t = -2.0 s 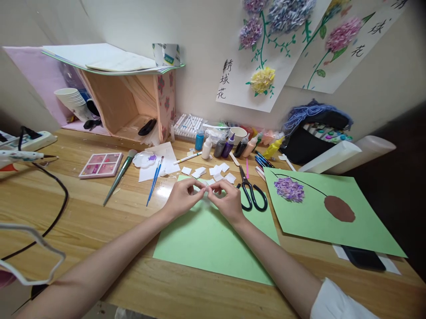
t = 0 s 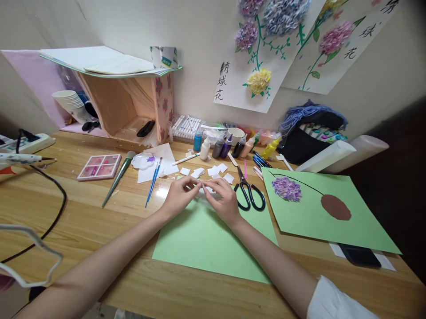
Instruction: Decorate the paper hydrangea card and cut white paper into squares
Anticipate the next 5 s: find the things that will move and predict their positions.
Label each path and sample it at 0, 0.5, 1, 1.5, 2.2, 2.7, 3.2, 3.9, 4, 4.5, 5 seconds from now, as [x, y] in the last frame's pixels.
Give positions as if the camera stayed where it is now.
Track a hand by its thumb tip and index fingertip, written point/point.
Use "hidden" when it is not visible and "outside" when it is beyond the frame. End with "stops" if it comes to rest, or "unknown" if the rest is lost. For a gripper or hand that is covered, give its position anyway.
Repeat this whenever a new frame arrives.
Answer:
left hand: [201, 185]/[202, 186] [201, 184]/[202, 185] [201, 183]/[201, 185] [201, 186]/[201, 188] [201, 192]/[198, 195] [194, 192]/[194, 192] [199, 188]/[199, 191] stops
right hand: [206, 189]/[200, 183] [206, 190]/[199, 180] [206, 190]/[199, 180] [206, 188]/[199, 184] [207, 189]/[205, 192] [218, 182]/[217, 187] [206, 188]/[201, 188] [205, 188]/[199, 186] stops

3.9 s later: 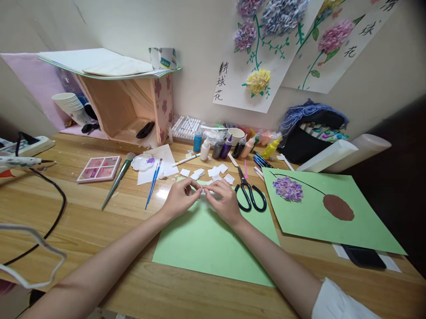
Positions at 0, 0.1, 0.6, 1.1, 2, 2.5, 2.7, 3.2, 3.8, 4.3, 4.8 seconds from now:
white tissue paper square: [203, 191] [203, 191] [202, 191] [202, 192] [207, 189] [206, 188] [198, 191] [202, 191] [202, 180] [207, 188] [203, 187]
left hand: [202, 190]/[201, 191] [201, 189]/[200, 191] [201, 188]/[200, 190] [201, 189]/[200, 191] [198, 191]/[198, 192] [197, 192]/[197, 193] [190, 186]/[191, 186] [196, 192]/[191, 192] [197, 181]/[197, 184] [205, 188]/[204, 192] [203, 186]/[201, 187]
right hand: [206, 190]/[199, 187] [206, 190]/[199, 187] [205, 190]/[199, 187] [204, 192]/[198, 188] [218, 182]/[215, 185] [224, 180]/[222, 184] [222, 180]/[221, 182] [213, 188]/[209, 185] [207, 188]/[206, 188] [212, 185]/[209, 184] [207, 190]/[198, 182]

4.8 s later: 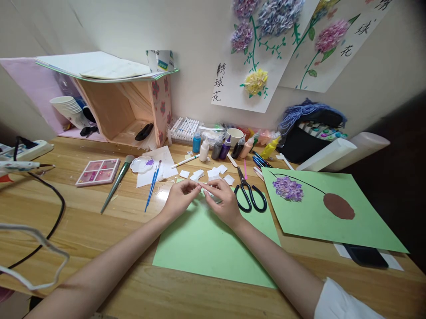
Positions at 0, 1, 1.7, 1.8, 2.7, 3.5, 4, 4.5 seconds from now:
left hand: [202, 187]/[200, 189] [202, 189]/[201, 192] [201, 184]/[200, 197] [202, 185]/[199, 192] [203, 187]/[201, 190] [203, 187]/[204, 192] [202, 188]/[202, 194] [199, 194]/[200, 199]
right hand: [207, 192]/[198, 183] [207, 190]/[203, 187] [205, 194]/[202, 194] [205, 194]/[202, 193] [212, 187]/[210, 187] [208, 191]/[202, 189] [207, 193]/[202, 191] [212, 187]/[211, 190]

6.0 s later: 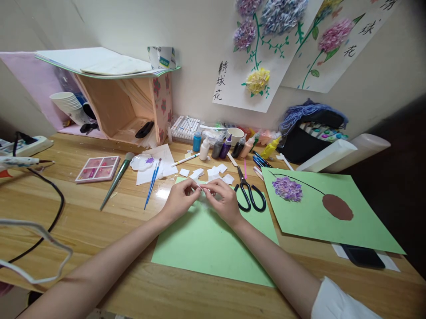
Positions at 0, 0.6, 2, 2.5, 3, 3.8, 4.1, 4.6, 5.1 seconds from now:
right hand: [206, 190]/[199, 186] [205, 191]/[202, 190] [206, 193]/[204, 193] [207, 190]/[208, 192] [209, 189]/[210, 192] [221, 183]/[222, 184] [211, 188]/[208, 181] [205, 191]/[201, 192] [224, 180]/[221, 182]

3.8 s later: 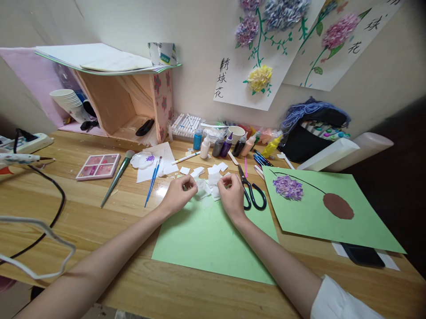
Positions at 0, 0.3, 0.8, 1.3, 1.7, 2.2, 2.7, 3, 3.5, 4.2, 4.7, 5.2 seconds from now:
white tissue paper square: hidden hidden hidden hidden hidden hidden hidden hidden [212, 171] [213, 179] [204, 182] [205, 185]
left hand: [195, 188]/[195, 190] [195, 186]/[195, 190] [201, 190]/[200, 193] [195, 191]/[194, 194] [191, 178]/[190, 174] [195, 175]/[196, 178] [199, 183]/[204, 173] [199, 184]/[202, 168] [198, 191]/[212, 175] [194, 178]/[197, 182] [202, 183]/[201, 188] [203, 186]/[203, 185]
right hand: [221, 181]/[223, 183] [211, 186]/[209, 179] [206, 189]/[202, 190] [224, 178]/[222, 181] [223, 180]/[222, 172] [209, 187]/[203, 176] [206, 185]/[203, 171] [207, 186]/[204, 172] [214, 179]/[210, 178] [214, 179]/[213, 188] [209, 182]/[208, 192] [206, 186]/[204, 188]

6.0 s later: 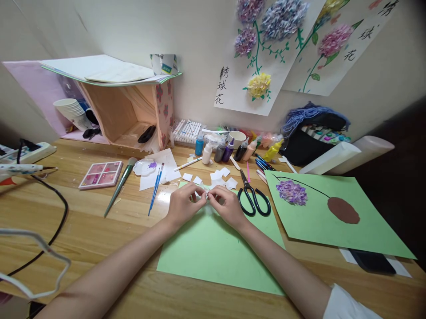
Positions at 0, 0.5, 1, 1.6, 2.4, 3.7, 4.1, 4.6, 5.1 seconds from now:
white tissue paper square: hidden hidden hidden hidden hidden [213, 181] [207, 190] stops
left hand: [204, 194]/[205, 196] [206, 195]/[205, 197] [207, 195]/[206, 197] [208, 195]/[209, 196] [202, 188]/[201, 190] [195, 185]/[193, 182] [207, 191]/[208, 195] [206, 190]/[202, 186] [208, 193]/[209, 192]
right hand: [209, 195]/[206, 200] [210, 195]/[208, 200] [209, 195]/[208, 200] [211, 193]/[209, 199] [214, 191]/[213, 197] [217, 186]/[214, 188] [210, 193]/[209, 200] [210, 194]/[208, 197] [211, 193]/[209, 194]

